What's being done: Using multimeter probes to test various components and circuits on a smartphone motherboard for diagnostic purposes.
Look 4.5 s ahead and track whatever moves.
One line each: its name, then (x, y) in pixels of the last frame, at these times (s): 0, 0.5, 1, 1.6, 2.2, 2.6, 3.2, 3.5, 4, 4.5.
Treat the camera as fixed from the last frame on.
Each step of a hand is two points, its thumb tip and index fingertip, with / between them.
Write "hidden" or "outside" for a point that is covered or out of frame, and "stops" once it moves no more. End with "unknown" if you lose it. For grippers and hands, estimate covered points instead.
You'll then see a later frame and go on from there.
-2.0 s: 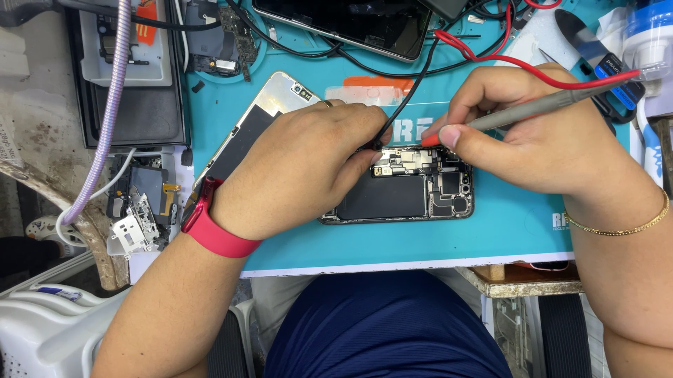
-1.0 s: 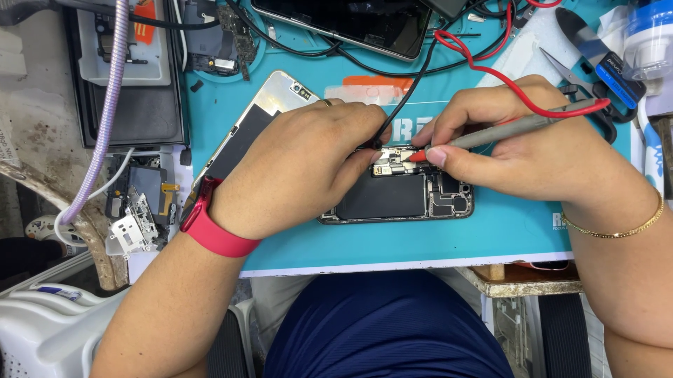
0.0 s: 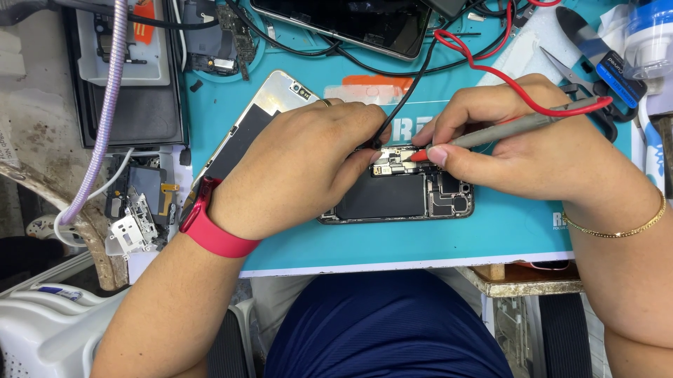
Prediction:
right hand: (429, 154)/(430, 149) (430, 154)/(431, 149) (431, 153)/(430, 149) (432, 153)/(431, 149) (433, 152)/(431, 148) (432, 152)/(437, 149) (434, 152)/(442, 150) stops

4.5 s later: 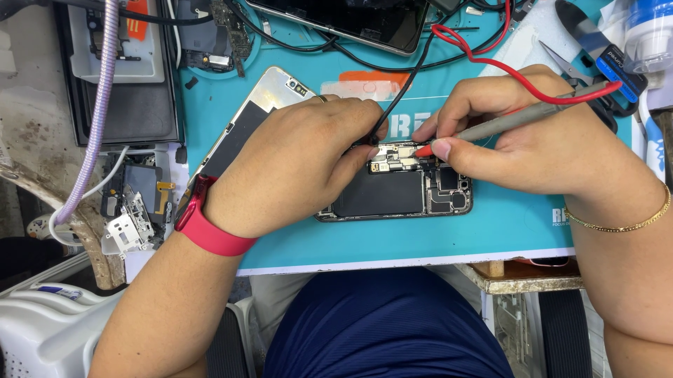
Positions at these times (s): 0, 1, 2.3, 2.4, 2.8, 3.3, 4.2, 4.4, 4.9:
grey multimeter probe with red tip and red lead: (509, 120) (512, 120) (519, 115) (520, 114) (518, 120) (482, 144) (468, 140) (472, 157) (467, 144)
right hand: (432, 149)/(444, 147) (434, 146)/(446, 146) (439, 148)/(451, 143) (437, 148)/(447, 144) (435, 155)/(440, 150) (470, 176)/(415, 179) (475, 170)/(411, 172) (481, 187)/(496, 215) (476, 177)/(420, 185)

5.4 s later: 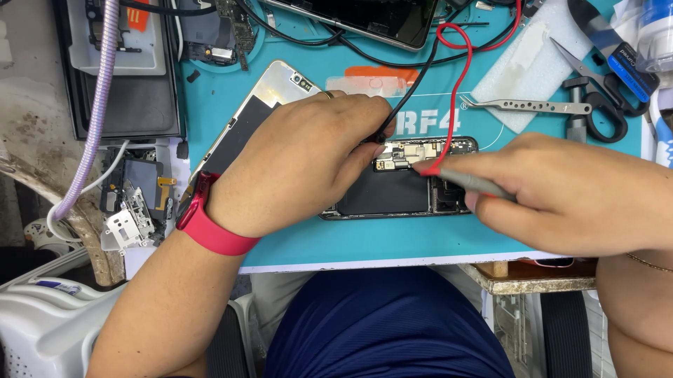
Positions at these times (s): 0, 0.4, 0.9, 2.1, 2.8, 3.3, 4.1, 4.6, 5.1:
grey multimeter probe with red tip and red lead: (475, 184) (468, 160) (455, 171) (479, 203) (460, 154) (445, 160) (420, 173) (415, 183) (435, 161)
right hand: (486, 199)/(416, 175) (463, 177)/(417, 170) (457, 184)/(421, 179) (498, 210)/(430, 180) (437, 160)/(426, 155) (435, 164)/(433, 152) (455, 147)/(425, 146) (458, 153)/(422, 144) (463, 142)/(429, 131)

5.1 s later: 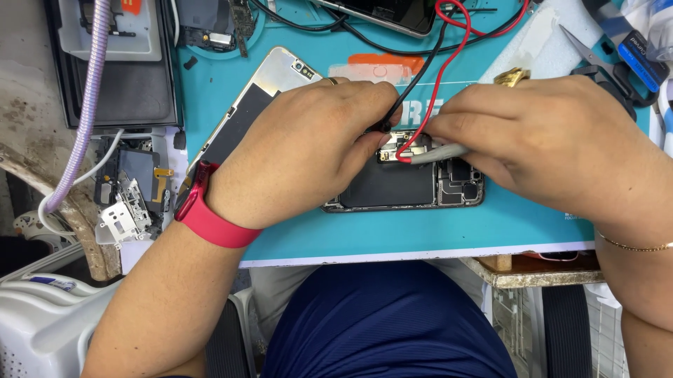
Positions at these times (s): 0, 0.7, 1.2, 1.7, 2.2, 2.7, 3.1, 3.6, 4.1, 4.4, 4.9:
grey multimeter probe with red tip and red lead: (442, 153) (440, 143) (449, 132) (574, 103) (560, 88) (539, 108) (536, 108) (538, 107) (537, 108) (535, 111) (535, 114)
right hand: (471, 133)/(436, 122) (455, 128)/(437, 122) (447, 109)/(437, 104) (621, 44)/(501, 99) (483, 110)/(478, 112) (457, 136)/(457, 134) stops

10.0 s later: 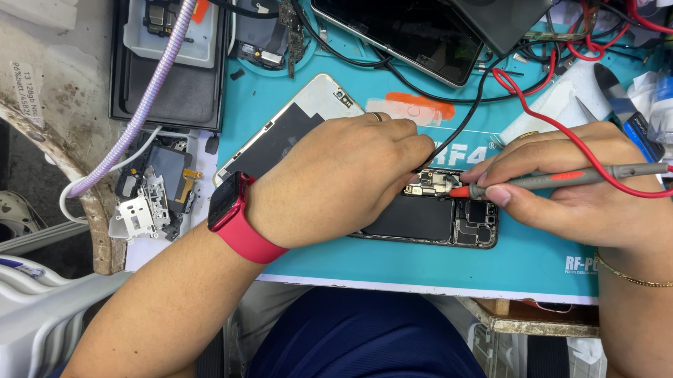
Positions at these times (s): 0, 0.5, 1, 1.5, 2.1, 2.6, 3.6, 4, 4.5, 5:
grey multimeter probe with red tip and red lead: (563, 180) (563, 179) (573, 174) (571, 172) (570, 174) (572, 172) (575, 168) (570, 169) (597, 162) (585, 161)
right hand: (485, 188)/(483, 188) (486, 186)/(479, 184) (497, 179)/(490, 186) (495, 179)/(502, 185) (493, 182)/(498, 187) (499, 178)/(502, 182) (497, 173)/(500, 182) (494, 174)/(496, 174) (532, 165)/(525, 173) (511, 157)/(510, 170)

